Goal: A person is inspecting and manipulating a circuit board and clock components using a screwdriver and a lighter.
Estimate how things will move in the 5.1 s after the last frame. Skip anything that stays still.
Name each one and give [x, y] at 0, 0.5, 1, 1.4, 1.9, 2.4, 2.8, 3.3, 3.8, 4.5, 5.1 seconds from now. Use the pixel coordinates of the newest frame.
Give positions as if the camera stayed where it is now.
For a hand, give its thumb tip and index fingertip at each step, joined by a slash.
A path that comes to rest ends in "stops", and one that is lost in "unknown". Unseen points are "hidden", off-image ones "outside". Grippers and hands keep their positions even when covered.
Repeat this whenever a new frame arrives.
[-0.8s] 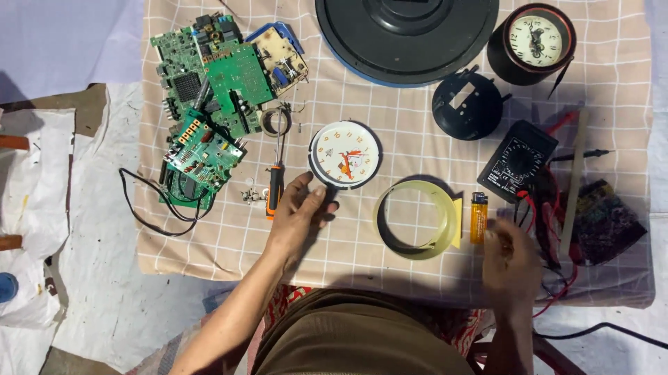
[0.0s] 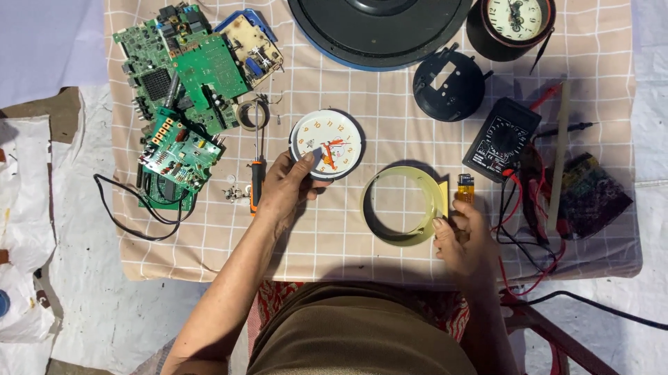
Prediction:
white clock face with orange numerals: [326, 145] [326, 145] [326, 169] [348, 217] [371, 225] [399, 163] [408, 153] stops
yellow-green ring-shaped clock housing: [403, 205] [403, 205] [411, 210] [415, 130] [299, 114] [307, 107] stops
small green circuit board with copper terminals: [179, 150] [179, 150] [179, 150] [179, 150] [179, 150] [179, 150] [179, 150] [179, 151] [174, 152] [317, 133] [338, 171]
orange and black screwdriver: [258, 161] [258, 161] [258, 161] [258, 161] [258, 161] [258, 161] [258, 161] [258, 161] [256, 166] [448, 134] [477, 149]
left hand: [311, 152]/[310, 153] [312, 155]/[313, 155] [309, 179]/[309, 182] [327, 228]/[330, 218] [351, 232]/[353, 225] [381, 170]/[380, 167] [386, 172]/[376, 155] [166, 161]/[129, 148] [154, 154]/[129, 150] [290, 135]/[267, 100] [319, 164]/[307, 142]
right hand: [437, 218]/[457, 205] [433, 214]/[450, 204] [447, 217]/[458, 206] [452, 139]/[457, 133] [332, 109]/[335, 98] [417, 120]/[424, 110] [439, 190]/[436, 174] [349, 197]/[342, 180] [258, 208]/[231, 199] [467, 139]/[492, 122] [504, 148]/[529, 136]

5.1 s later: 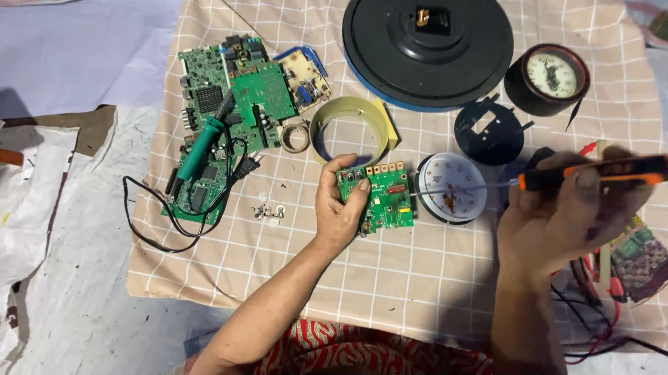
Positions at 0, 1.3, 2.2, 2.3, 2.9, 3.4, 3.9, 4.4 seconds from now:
orange and black screwdriver: [538, 180] [512, 193] [504, 187] [505, 187] [499, 190] [499, 189] [504, 192] [495, 199]
left hand: [363, 184]/[353, 161] [365, 181]/[362, 165] [362, 179]/[374, 164] [363, 180]/[376, 165] [363, 179]/[378, 164] [358, 177]/[382, 164] [350, 175]/[387, 167] [345, 171]/[388, 166]
right hand: [584, 171]/[607, 162] [552, 190]/[599, 179] [523, 179]/[551, 173] [523, 177]/[545, 174] [511, 182]/[537, 173] [515, 177]/[540, 176] [530, 181]/[553, 176] [511, 193]/[550, 180]

